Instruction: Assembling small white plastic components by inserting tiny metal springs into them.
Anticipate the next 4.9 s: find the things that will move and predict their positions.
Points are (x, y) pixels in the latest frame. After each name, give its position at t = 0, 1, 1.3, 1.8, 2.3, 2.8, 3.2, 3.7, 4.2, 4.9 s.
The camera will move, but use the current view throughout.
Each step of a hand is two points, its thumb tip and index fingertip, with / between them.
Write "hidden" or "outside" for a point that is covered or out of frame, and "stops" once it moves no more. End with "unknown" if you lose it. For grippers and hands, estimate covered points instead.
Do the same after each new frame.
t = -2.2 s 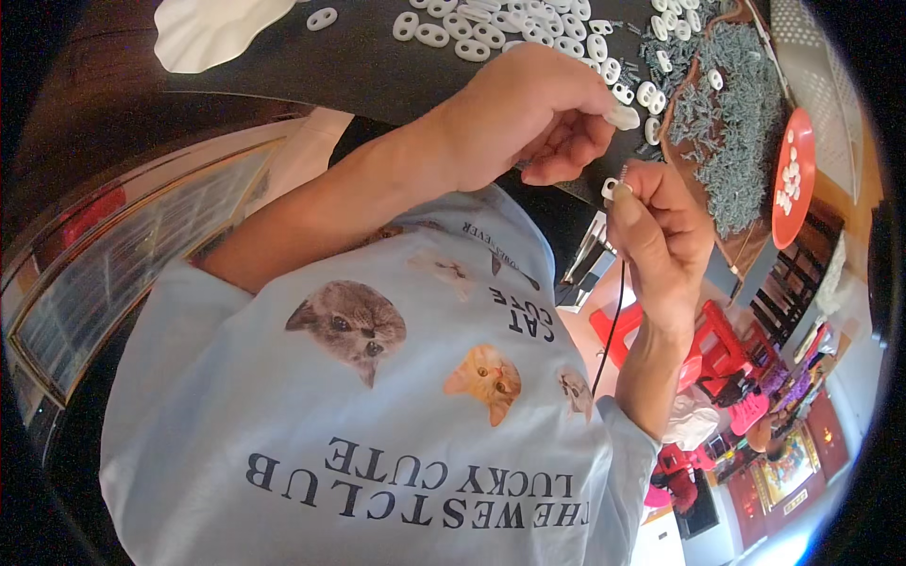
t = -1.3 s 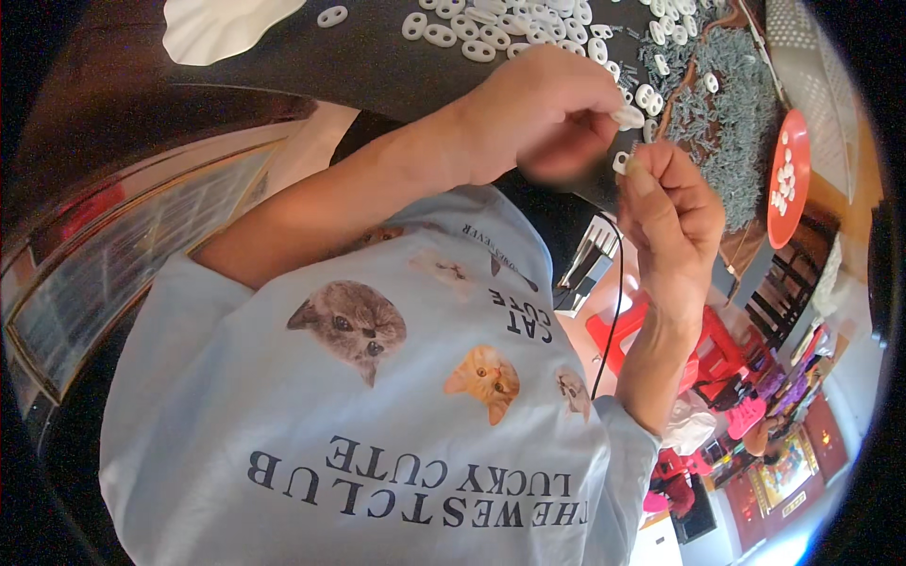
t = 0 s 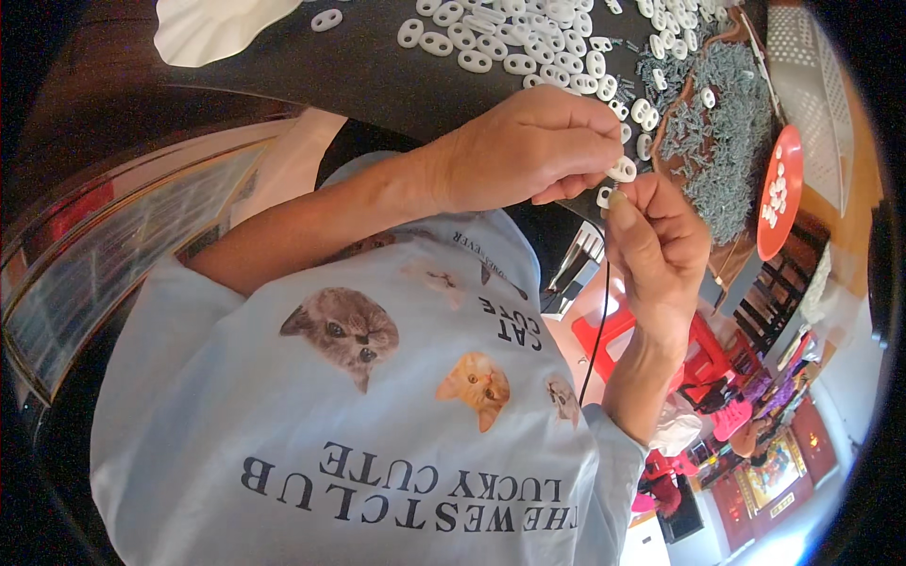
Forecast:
right hand: (617, 205)/(609, 210) (624, 197)/(611, 203) (629, 197)/(623, 202) (586, 204)/(622, 163) (622, 200)/(621, 196) (631, 195)/(617, 201) (634, 191)/(614, 195) (639, 208)/(643, 190) (579, 214)/(624, 172) (582, 220)/(619, 195)

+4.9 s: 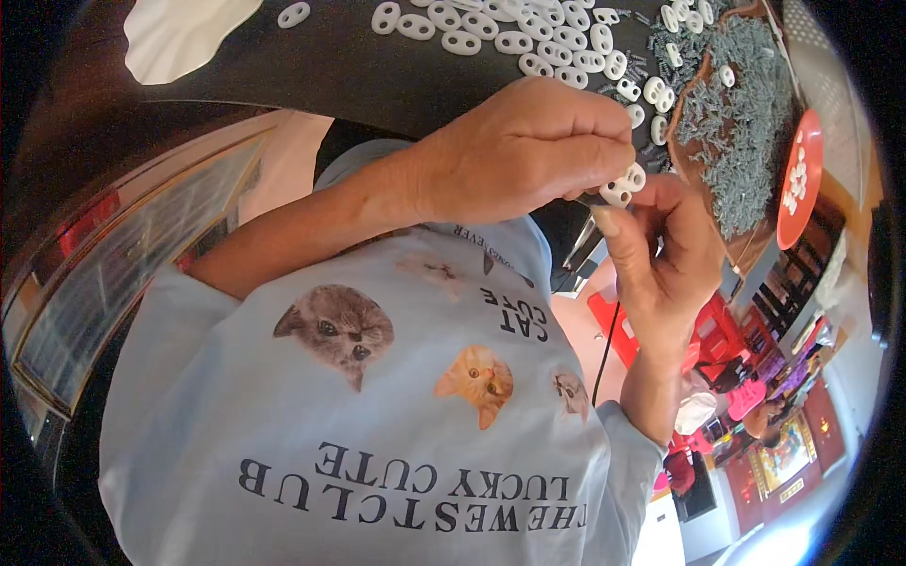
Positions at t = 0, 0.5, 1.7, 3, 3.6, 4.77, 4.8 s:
white oval two-hole housing: (634, 177) (630, 183) (630, 182) (627, 189) stops
left hand: (636, 164)/(599, 190) (630, 169)/(587, 196) (627, 166)/(587, 190) (632, 173)/(594, 199) (622, 191)/(578, 198) (617, 175)/(575, 198) (617, 173)/(575, 198)
right hand: (587, 218)/(629, 187) (584, 211)/(636, 164) (615, 207)/(615, 208) (575, 224)/(631, 174) (584, 211)/(625, 157) (654, 197)/(639, 186) (654, 191)/(640, 188)

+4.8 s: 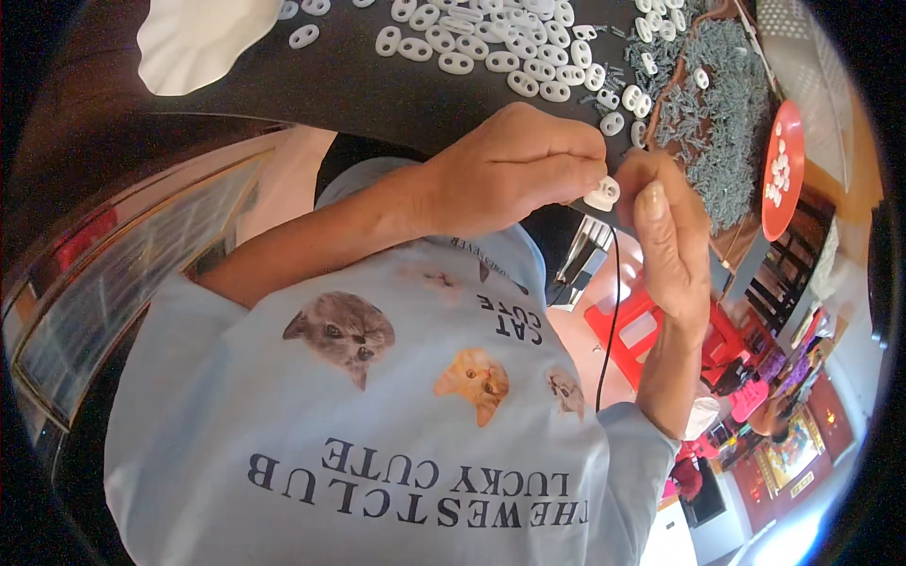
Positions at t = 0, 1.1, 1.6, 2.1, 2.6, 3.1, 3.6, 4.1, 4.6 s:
white oval two-hole housing: (609, 188) (603, 196) (627, 156) (624, 174) (610, 192) (786, 189) hidden hidden hidden
white plastic plunger insert: (599, 201) (593, 206) (625, 170) (618, 189) (598, 194) hidden hidden hidden hidden
left hand: (602, 173)/(566, 198) (601, 179)/(564, 205) (621, 176)/(615, 174) (613, 189)/(608, 189) (595, 201)/(592, 199) (593, 204)/(573, 206) (597, 205)/(558, 198) (601, 201)/(555, 197) (613, 207)/(566, 197)
right hand: (636, 186)/(625, 187) (617, 195)/(612, 194) (647, 168)/(636, 181) (649, 184)/(631, 195) (645, 195)/(616, 207) (791, 195)/(778, 203) (797, 172)/(790, 167) (665, 42)/(650, 8) outside

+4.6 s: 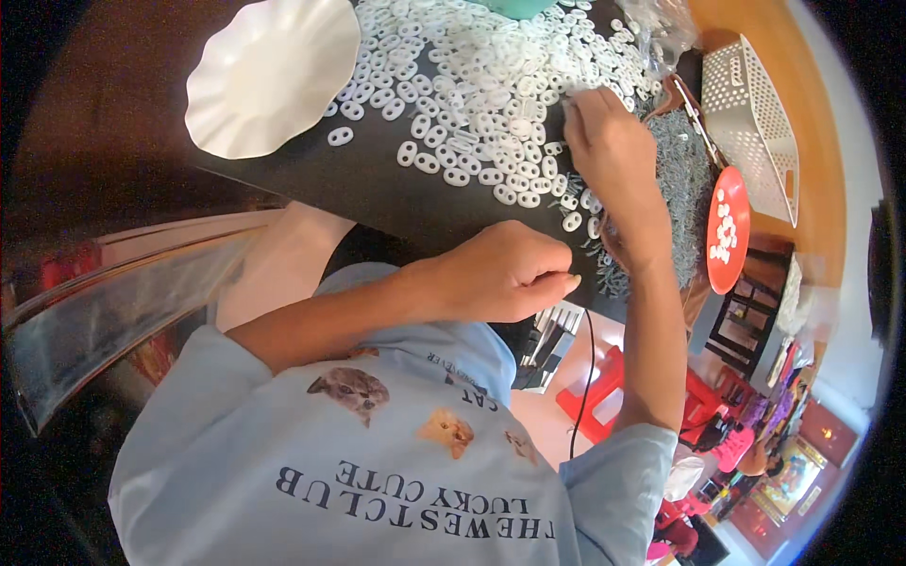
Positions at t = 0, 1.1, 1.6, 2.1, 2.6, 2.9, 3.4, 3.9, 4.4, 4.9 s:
white plastic plunger insert: hidden (551, 277) (565, 279) (568, 272) (573, 253) (568, 251) (570, 253) (568, 256) (566, 251) (561, 249)
tiny metal spring: hidden hidden hidden hidden (595, 244) (582, 243) (584, 249) (579, 252) (575, 249) hidden
left hand: (572, 284)/(536, 280) (541, 285)/(535, 285) (555, 282)/(548, 280) (557, 271)/(551, 275) (568, 248)/(585, 248) (560, 241)/(575, 248) (560, 251)/(570, 249) (559, 258)/(564, 261) (560, 252)/(557, 257) (555, 248)/(552, 253)
right hand: (574, 111)/(579, 105) (564, 286)/(567, 287) (661, 250)/(662, 245) (653, 213)/(658, 211) (612, 256)/(619, 254) (593, 250)/(597, 235) (599, 252)/(600, 253) (589, 250)/(590, 252) (585, 245)/(583, 249) (578, 242)/(576, 248)

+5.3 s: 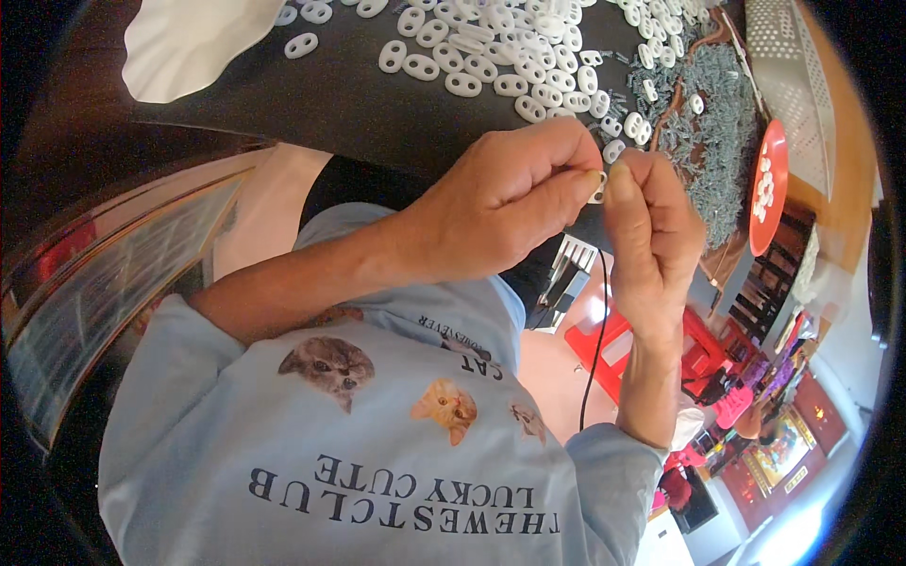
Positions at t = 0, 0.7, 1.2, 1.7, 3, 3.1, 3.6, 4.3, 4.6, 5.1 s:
white oval two-hole housing: hidden hidden (641, 47) (641, 47) (608, 13) (602, 8) (602, 10) (639, 164) (625, 186) (602, 182)
right hand: (614, 175)/(613, 197) (612, 186)/(616, 198) (670, 133)/(658, 133) (663, 57)/(658, 37) (628, 29)/(635, 18) (615, 24)/(632, 19) (607, 20)/(624, 19) (652, 162)/(650, 185) (638, 181)/(638, 200) (623, 178)/(624, 194)

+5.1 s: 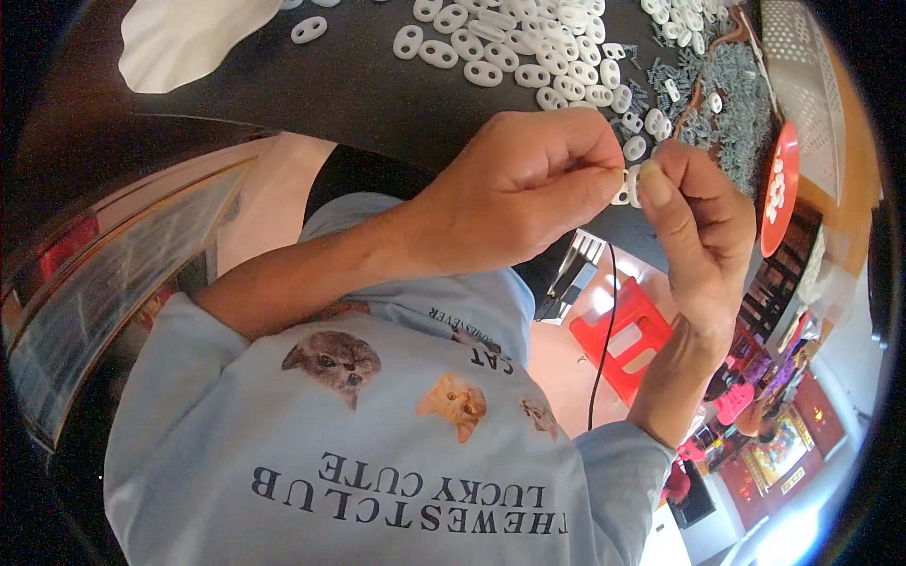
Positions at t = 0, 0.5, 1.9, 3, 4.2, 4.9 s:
white plastic plunger insert: (620, 190) (619, 183) (626, 202) (627, 205) (613, 226) hidden
white oval two-hole housing: (634, 185) (630, 177) (637, 196) (641, 197) (632, 223) (626, 225)
right hand: (647, 178)/(647, 194) (637, 173)/(636, 188) (608, 211)/(639, 179) (601, 218)/(643, 185) (609, 235)/(626, 217) (577, 217)/(609, 187)

